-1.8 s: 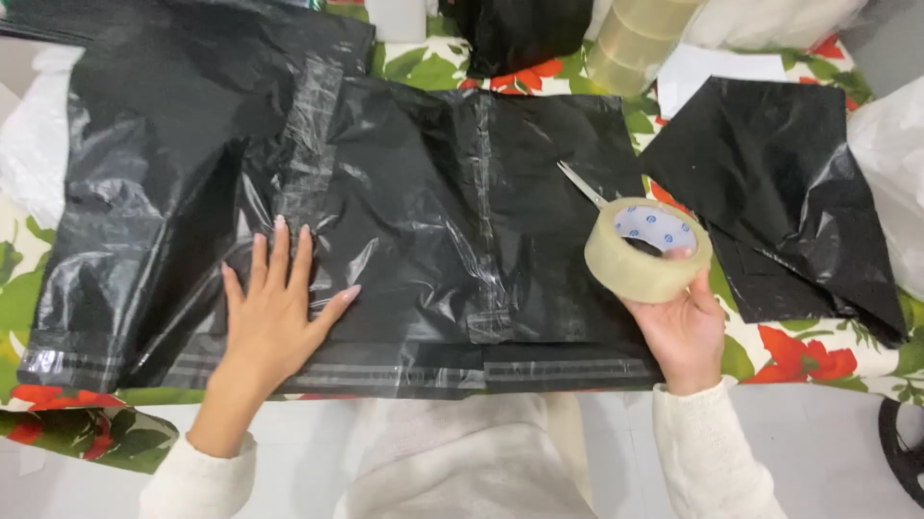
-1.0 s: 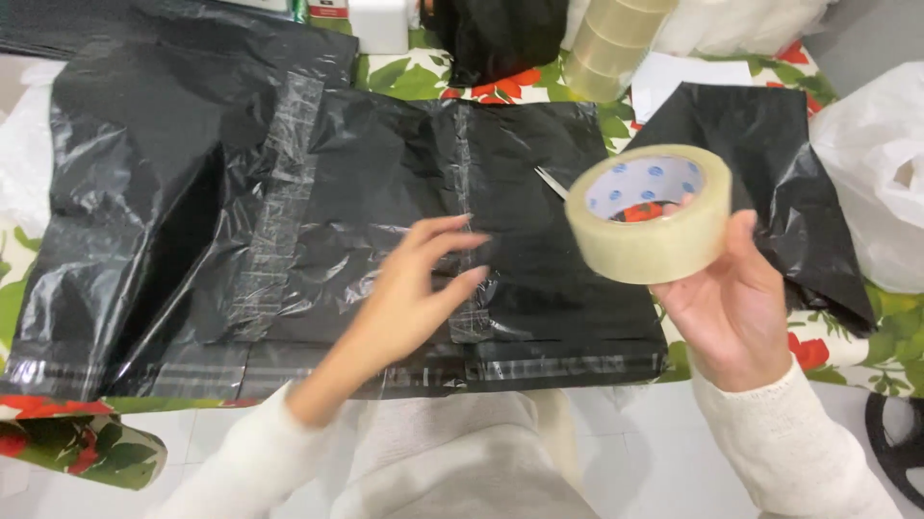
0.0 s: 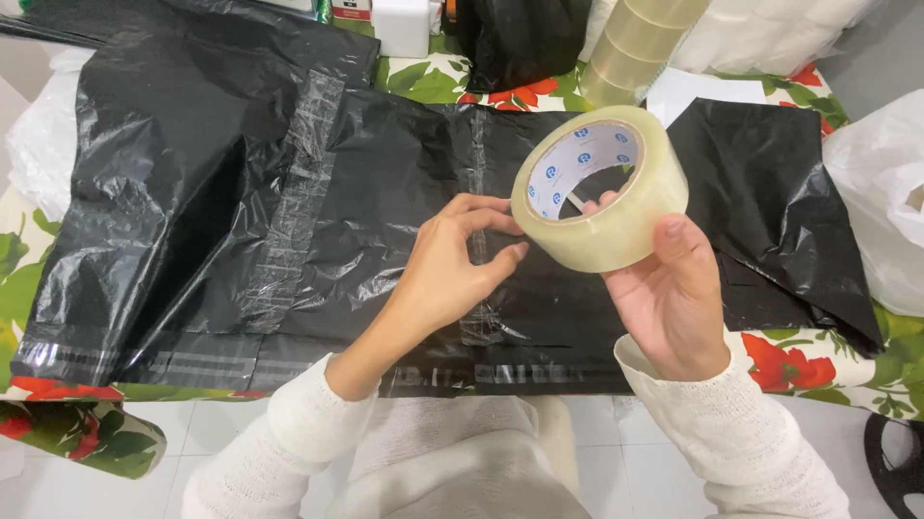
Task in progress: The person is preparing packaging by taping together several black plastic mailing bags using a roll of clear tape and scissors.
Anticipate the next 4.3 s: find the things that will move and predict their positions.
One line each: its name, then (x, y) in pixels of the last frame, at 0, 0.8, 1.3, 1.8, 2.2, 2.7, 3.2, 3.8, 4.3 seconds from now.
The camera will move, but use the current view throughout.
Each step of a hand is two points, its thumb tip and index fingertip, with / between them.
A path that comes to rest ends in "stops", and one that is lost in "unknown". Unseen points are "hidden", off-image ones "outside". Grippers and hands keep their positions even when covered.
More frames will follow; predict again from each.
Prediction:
roll of clear tape: (599, 189) (619, 181) (621, 188) (559, 246) (532, 244) (512, 260) (507, 265) (520, 278) (525, 285)
left hand: (521, 247)/(523, 234) (524, 237)/(529, 235) (524, 232)/(530, 230) (534, 292)/(531, 264) (513, 298)/(504, 290) (523, 321)/(502, 318) (511, 317)/(492, 311) (519, 322)/(505, 325) (526, 320)/(513, 327)
right hand: (667, 221)/(632, 188) (706, 206)/(667, 173) (694, 228)/(663, 188) (628, 218)/(588, 202) (564, 300)/(534, 259) (561, 288)/(526, 275) (585, 256)/(514, 246) (575, 299)/(582, 294) (585, 317)/(581, 288)

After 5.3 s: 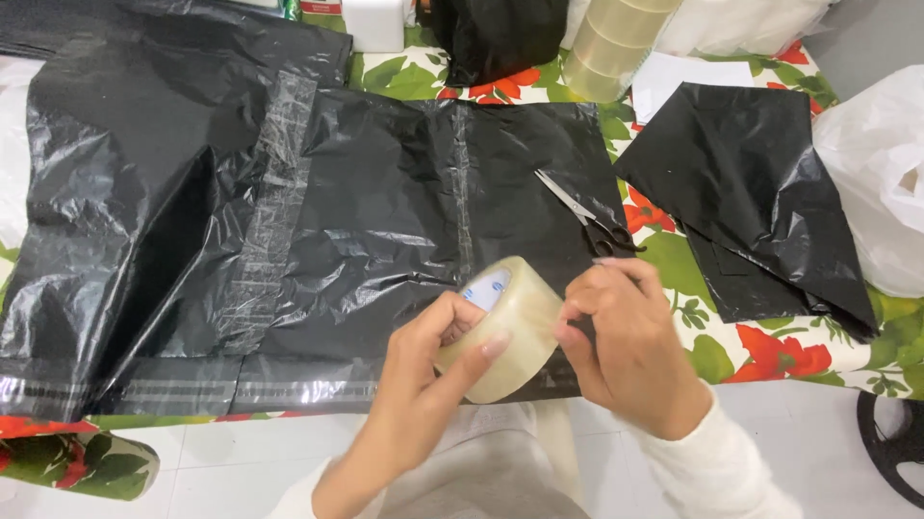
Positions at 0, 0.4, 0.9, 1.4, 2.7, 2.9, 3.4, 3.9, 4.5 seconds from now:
roll of clear tape: (500, 329) (490, 340) (485, 345) (460, 366) (429, 383) (423, 379) (418, 371) (414, 365) (406, 373)
left hand: (499, 335)/(475, 358) (494, 327)/(474, 356) (435, 336)/(446, 353) (403, 395)/(416, 387) (392, 371)/(401, 384) (391, 372)/(397, 382) (409, 387)/(410, 381) (406, 365)/(403, 372) (385, 365)/(388, 372)
right hand: (565, 328)/(571, 316) (559, 319)/(568, 336) (624, 271)/(624, 297) (592, 287)/(588, 320) (523, 357)/(536, 348) (523, 350)/(537, 340) (531, 340)/(528, 342) (517, 355)/(534, 369) (498, 361)/(520, 363)

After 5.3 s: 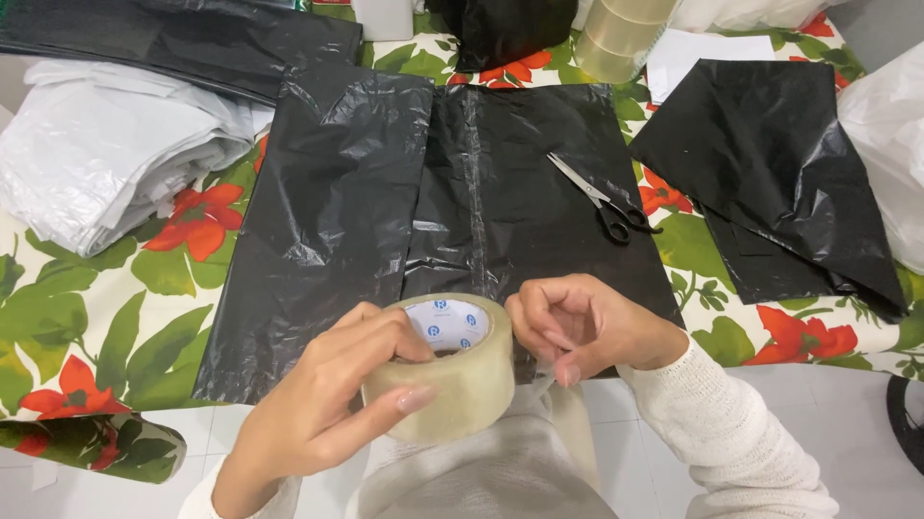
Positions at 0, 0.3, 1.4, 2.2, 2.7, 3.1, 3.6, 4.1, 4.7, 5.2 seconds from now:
roll of clear tape: (439, 366) (441, 349) (609, 218) (617, 225) (612, 229) (609, 233) (609, 235) (622, 241) (601, 178) (546, 151)
left hand: (421, 390)/(424, 369) (395, 383)/(414, 362) (468, 298)/(472, 281) (483, 290)/(503, 288) (476, 296)/(496, 299) (477, 294)/(494, 300) (478, 295)/(495, 302) (470, 286)/(486, 293) (462, 280)/(494, 276) (433, 234)/(421, 203)
right hand: (557, 378)/(573, 337) (669, 325)/(624, 312) (580, 312)/(586, 289) (591, 320)/(599, 301) (582, 322)/(592, 299) (581, 324)/(591, 301) (582, 330)/(599, 305) (578, 317)/(598, 336) (574, 271)/(588, 242) (546, 239)/(555, 188)

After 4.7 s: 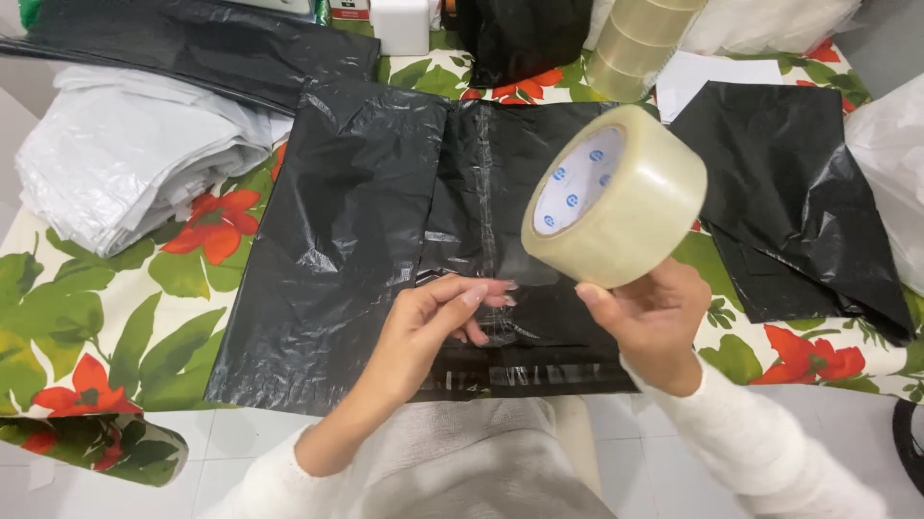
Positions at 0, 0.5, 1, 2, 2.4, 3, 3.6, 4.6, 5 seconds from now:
roll of clear tape: (614, 196) (561, 168) (543, 224) (522, 244) (522, 244) (515, 247) (506, 252) (492, 224) (484, 210)
left hand: (478, 292)/(507, 288) (449, 246)/(437, 215) (472, 356)/(470, 326) (497, 370)/(480, 317) (509, 376)/(495, 319) (518, 374)/(504, 320) (540, 400)/(500, 315) (535, 405)/(491, 320) (532, 407)/(493, 323)
right hand: (586, 286)/(600, 258) (559, 254)/(568, 204) (543, 297)/(548, 242) (528, 311)/(523, 267) (527, 311)/(522, 267) (521, 311)/(515, 267) (511, 310)/(505, 275) (480, 281)/(471, 253) (470, 267)/(463, 244)

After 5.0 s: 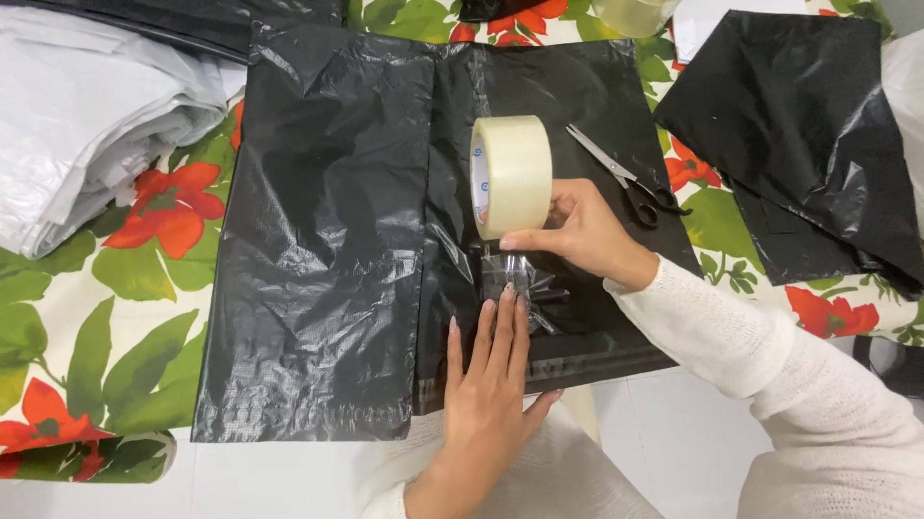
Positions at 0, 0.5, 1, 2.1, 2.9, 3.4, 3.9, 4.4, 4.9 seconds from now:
roll of clear tape: (511, 177) (511, 187) (513, 190) (530, 87) (533, 105) (533, 104) (520, 105) (513, 110) (510, 108)
taped-together black mailing bags: (437, 222) (437, 222) (437, 222) (454, 239) stops
left hand: (562, 386)/(520, 303) (572, 398)/(522, 303) (574, 312)/(516, 252) (609, 356)/(532, 273) (620, 359)/(541, 261) (525, 290)/(545, 238) (527, 305)/(525, 219) (534, 302)/(528, 213) (546, 286)/(539, 202)
right hand: (499, 246)/(486, 218) (499, 256)/(487, 226) (501, 220)/(491, 194) (507, 163)/(502, 120) (504, 183)/(500, 144) (495, 184)/(503, 140) (486, 182)/(492, 140) (483, 185)/(487, 142) (486, 143)/(477, 102)

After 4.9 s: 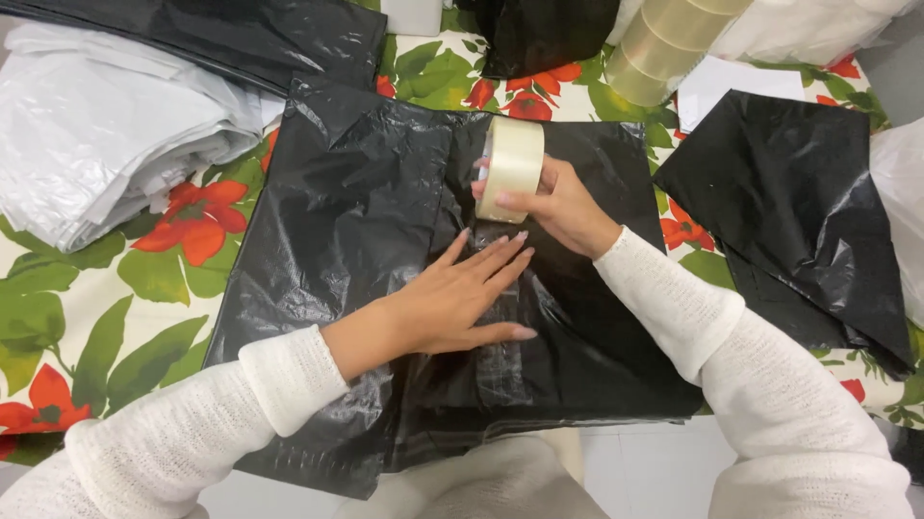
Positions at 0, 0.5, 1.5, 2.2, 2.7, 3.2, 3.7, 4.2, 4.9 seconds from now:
roll of clear tape: (510, 170) (510, 176) (503, 156) (505, 154) (500, 153) (503, 147) (495, 142) (496, 138) (505, 71)
left hand: (529, 337)/(531, 256) (502, 311)/(513, 255) (503, 310)/(513, 255) (514, 274)/(508, 221) (510, 269)/(504, 220) (511, 268)/(504, 219) (509, 264)/(502, 216) (509, 261)/(501, 214) (512, 279)/(510, 226)
right hand: (485, 200)/(481, 161) (489, 232)/(482, 188) (470, 220)/(471, 185) (502, 147)/(484, 132) (487, 161)/(481, 134) (488, 132)/(475, 114) (468, 113)/(478, 121) (464, 117)/(477, 125) (468, 80)/(482, 79)

